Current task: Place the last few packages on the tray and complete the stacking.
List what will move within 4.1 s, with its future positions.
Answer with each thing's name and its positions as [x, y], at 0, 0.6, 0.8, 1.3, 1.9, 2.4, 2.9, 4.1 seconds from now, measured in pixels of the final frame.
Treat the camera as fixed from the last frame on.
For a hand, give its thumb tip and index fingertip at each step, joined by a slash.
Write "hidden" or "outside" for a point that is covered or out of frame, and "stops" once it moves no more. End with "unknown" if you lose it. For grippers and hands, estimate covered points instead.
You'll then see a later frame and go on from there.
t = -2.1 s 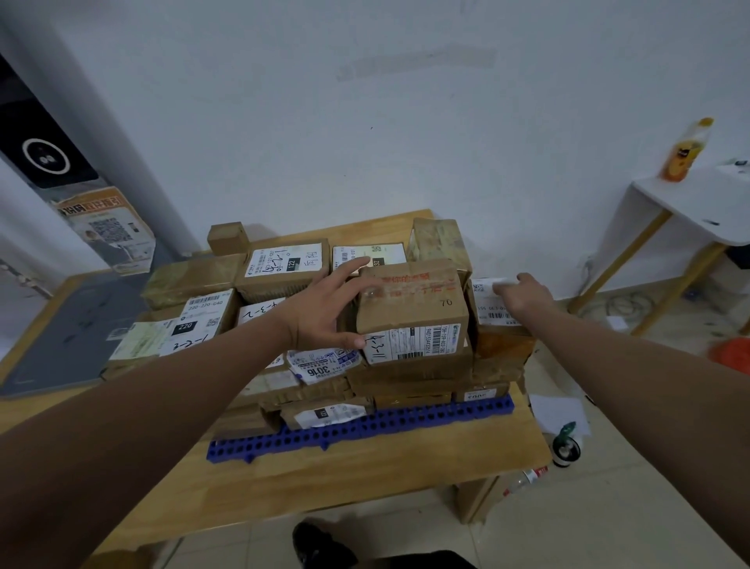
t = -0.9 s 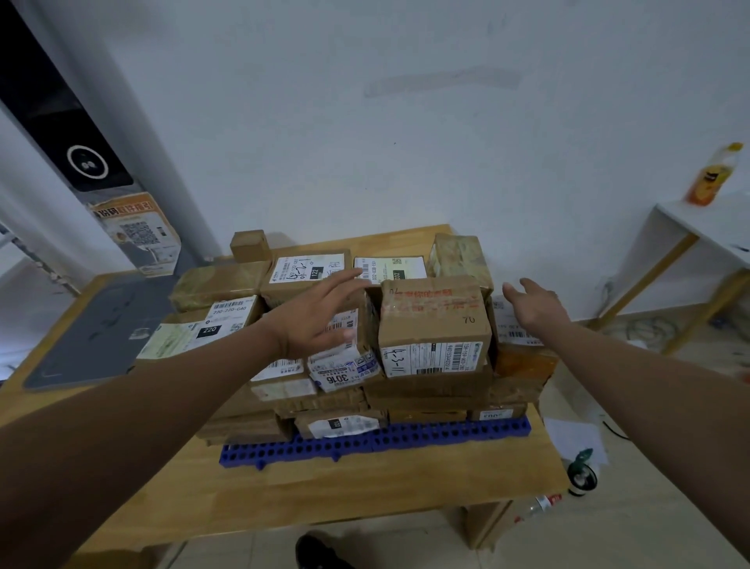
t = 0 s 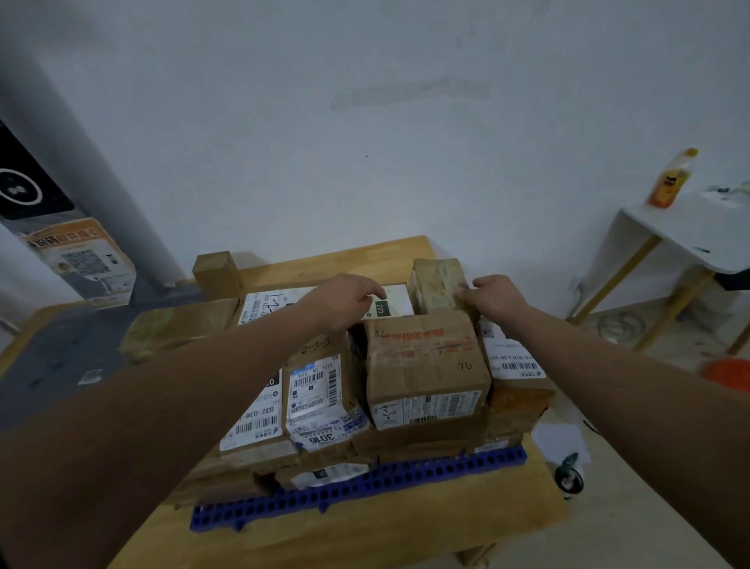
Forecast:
small brown box with white label: [218, 275] [218, 275] [218, 275] [218, 275] [218, 275] [218, 275] [218, 275] [198, 265]
left hand: [367, 293]/[383, 294] [381, 308]/[395, 299] [381, 308]/[396, 299] [384, 302]/[394, 292] [383, 299]/[391, 287] [373, 286]/[384, 259] [284, 245]/[290, 221] [212, 293]/[215, 270]
right hand: [460, 290]/[483, 287] [455, 272]/[459, 277] [451, 273]/[466, 273] [455, 281]/[463, 287] [461, 279]/[471, 299] [460, 271]/[467, 254] [354, 240]/[356, 220] [231, 288]/[234, 277]

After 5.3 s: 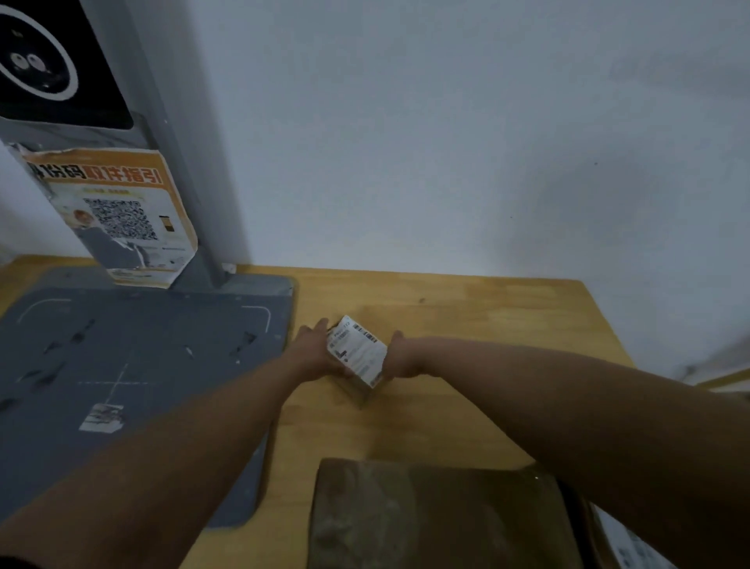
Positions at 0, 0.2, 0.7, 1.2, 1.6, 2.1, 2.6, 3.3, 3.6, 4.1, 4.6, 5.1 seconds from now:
small brown box with white label: [356, 357] [385, 399] [400, 423] [411, 394] [451, 309] outside hidden hidden hidden hidden hidden hidden
left hand: [350, 373]/[325, 319] [357, 397]/[345, 353] [370, 425]/[394, 374] [378, 413]/[389, 346] [427, 330]/[406, 250] outside outside outside outside outside outside outside
right hand: [388, 365]/[399, 333] [379, 354]/[392, 336] [406, 381]/[412, 368] [411, 383]/[418, 355] [451, 326]/[451, 244] outside outside outside outside outside outside outside

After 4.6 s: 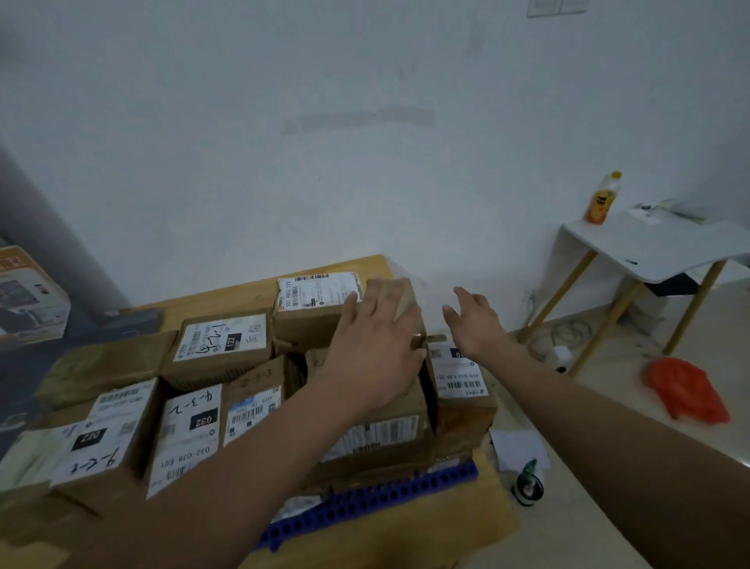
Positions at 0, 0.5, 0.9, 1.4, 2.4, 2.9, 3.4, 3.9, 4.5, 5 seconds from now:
narrow yellowish taped box: [393, 292] [393, 292] [393, 292] [393, 292] [393, 292] [393, 292] [393, 292] [403, 325] [396, 325] [400, 329]
left hand: [423, 341]/[418, 299] [439, 415]/[417, 342] [417, 410]/[416, 341] [415, 414]/[407, 340] [409, 404]/[406, 335] [432, 397]/[409, 330] [437, 324]/[428, 295] [430, 319]/[431, 302] [422, 325]/[399, 297] [424, 327]/[403, 294]
right hand: [447, 304]/[457, 289] [450, 352]/[456, 355] [457, 346]/[450, 351] [462, 364]/[454, 375] [463, 353]/[455, 366] [461, 351]/[452, 356] [457, 348]/[456, 347] [448, 344]/[464, 331] stops

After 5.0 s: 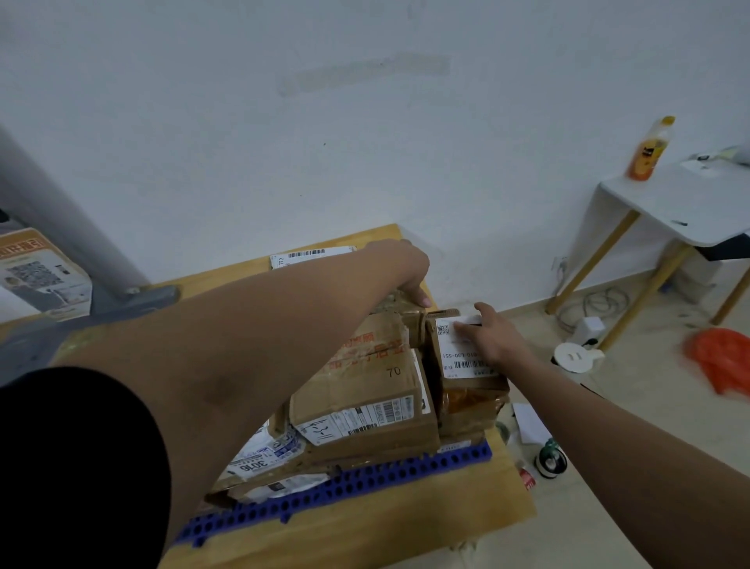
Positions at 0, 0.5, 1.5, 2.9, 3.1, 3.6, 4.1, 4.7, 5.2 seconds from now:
left hand: [430, 303]/[409, 267] [416, 276]/[400, 271] [440, 280]/[413, 257] [449, 290]/[434, 273] [450, 285]/[435, 269] [418, 274]/[413, 247] [231, 341]/[234, 305] [97, 462]/[101, 422] outside
right hand: [456, 318]/[476, 303] [453, 319]/[474, 304] [488, 309]/[491, 311] [495, 308]/[501, 315] [498, 314]/[505, 321] [460, 286]/[470, 275] [343, 300]/[352, 268] [199, 376]/[201, 338] [129, 394]/[146, 356]

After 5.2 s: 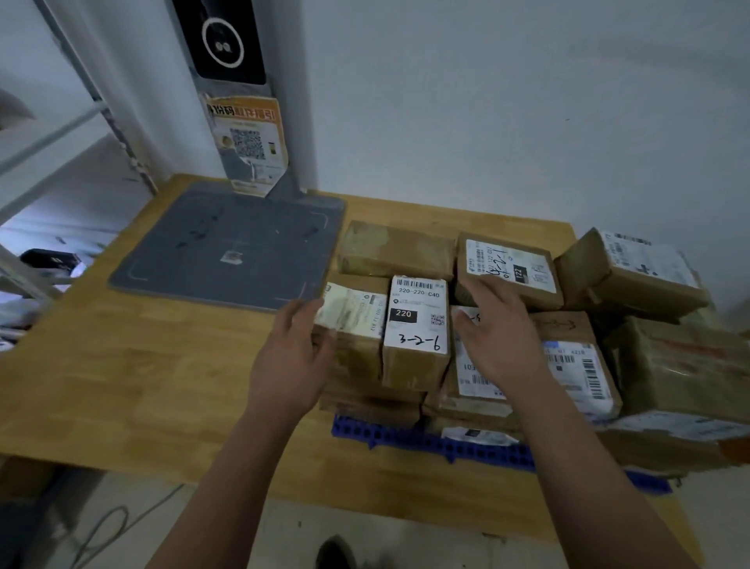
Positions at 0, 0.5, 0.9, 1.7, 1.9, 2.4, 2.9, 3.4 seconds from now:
left hand: [329, 325]/[320, 296] [301, 346]/[295, 311] [325, 376]/[320, 346] [331, 378]/[328, 349] [324, 374]/[328, 344] [327, 373]/[332, 355] [324, 360]/[320, 324] [319, 355]/[304, 303]
right hand: [458, 308]/[464, 277] [418, 310]/[429, 281] [405, 318]/[417, 291] [404, 319]/[416, 293] [407, 320]/[417, 294] [406, 320]/[416, 292] [414, 320]/[426, 293] [417, 318]/[429, 291]

